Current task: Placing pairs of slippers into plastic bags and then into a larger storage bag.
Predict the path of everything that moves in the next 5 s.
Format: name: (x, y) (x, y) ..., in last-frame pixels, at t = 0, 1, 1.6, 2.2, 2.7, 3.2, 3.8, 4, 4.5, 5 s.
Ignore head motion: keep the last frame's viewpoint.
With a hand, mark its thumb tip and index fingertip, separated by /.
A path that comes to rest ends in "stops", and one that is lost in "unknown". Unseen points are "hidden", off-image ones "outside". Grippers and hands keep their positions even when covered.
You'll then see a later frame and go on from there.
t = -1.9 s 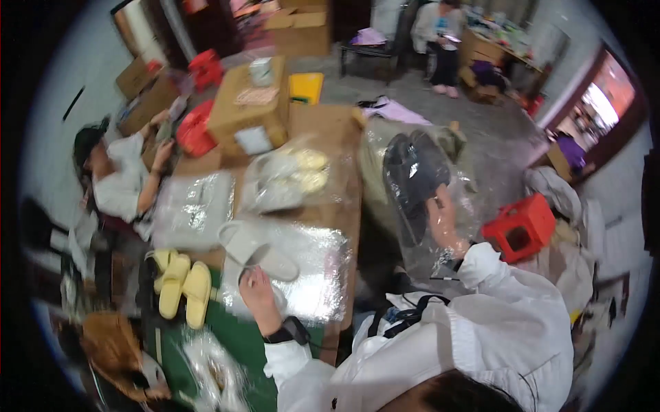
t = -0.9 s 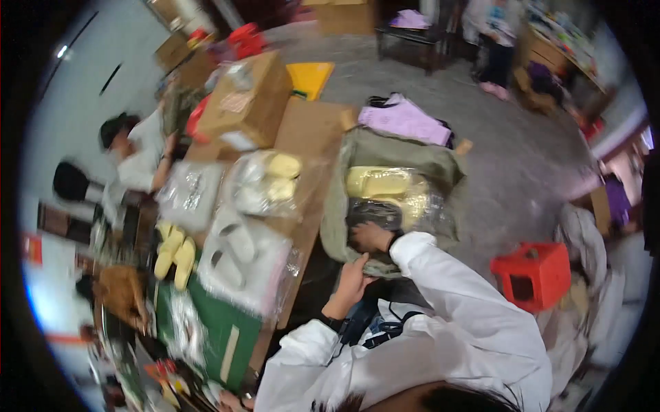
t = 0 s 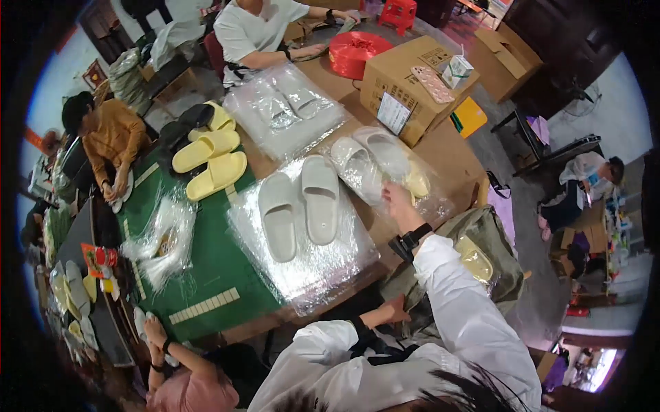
bagged grey and yellow slippers: (379, 165) (414, 174) (465, 288) (428, 270) (443, 284) hidden hidden hidden hidden hidden
green woven storage sack: (464, 270) (470, 274) (467, 280) (482, 287) (448, 286) stops
left hand: (410, 319)/(402, 295) (406, 284)/(396, 279) (390, 263)/(396, 264) (420, 271)/(424, 270) (429, 285)/(425, 270) (424, 293)/(431, 283) (335, 296)/(341, 287) (301, 328)/(305, 322) (308, 353)/(314, 352) (289, 332)/(286, 324)
right hand: (395, 183)/(395, 185) (455, 190)/(454, 188) (488, 319)/(493, 309) (436, 299)/(437, 294) (463, 299)/(472, 284) (397, 285)/(395, 273) (387, 286)/(389, 271) (391, 279)/(394, 266) (382, 263)/(386, 250) (373, 274)/(383, 255)

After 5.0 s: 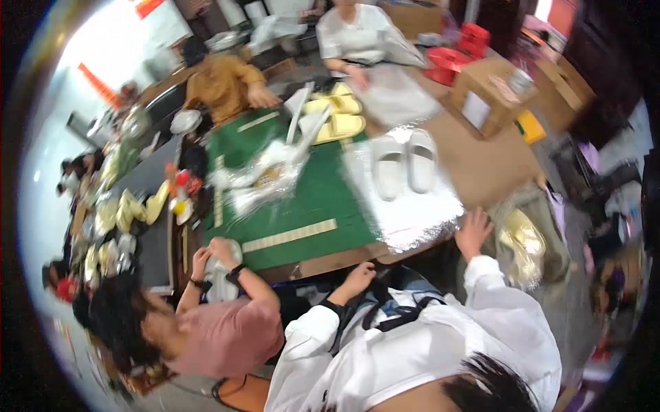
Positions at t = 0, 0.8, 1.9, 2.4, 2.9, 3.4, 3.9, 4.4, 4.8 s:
pair of light grey slippers: (404, 165) (404, 165) (401, 157) (406, 160) (442, 187) (452, 231) (438, 236) (441, 224) (439, 220)
left hand: (373, 274)/(370, 267) (403, 246)/(403, 231) (404, 242)/(401, 238) (405, 243)/(401, 239) (404, 230)/(398, 221) (391, 212)/(395, 199) (393, 191)/(392, 191) (393, 186)/(394, 181) (391, 190)/(389, 190)
right hand: (460, 229)/(471, 212) (425, 221)/(425, 207) (393, 164)/(401, 156) (405, 160)/(409, 158) (447, 188)/(443, 185) (464, 235)/(457, 227) (450, 236)/(443, 229) (450, 223)/(445, 215) (450, 217)/(446, 208)

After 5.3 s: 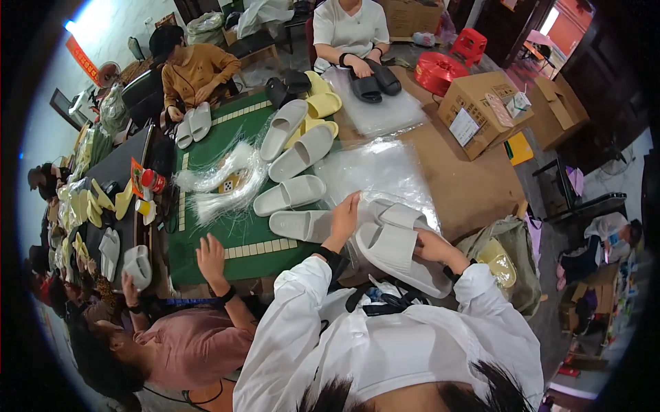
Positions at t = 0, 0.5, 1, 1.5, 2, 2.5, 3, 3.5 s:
pair of light grey slippers: (402, 247) (416, 239) (421, 211) (419, 190) (400, 209) (449, 179) stops
clear plastic bag: (377, 194) (388, 197) (402, 199) (409, 197) (397, 206) (450, 181) stops
left hand: (356, 197)/(356, 193) (380, 217)/(388, 202) (407, 245)/(425, 239) (428, 249)/(443, 241) (417, 205)/(423, 196) (411, 235)/(415, 213) (362, 255)/(363, 242) (326, 232)/(305, 214)
right hand: (411, 249)/(406, 236) (418, 238)/(421, 233) (420, 229)/(429, 219) (416, 188)/(424, 188) (416, 236)/(414, 211) (471, 171)/(468, 167) (422, 244)/(426, 237) (415, 214)/(421, 201)

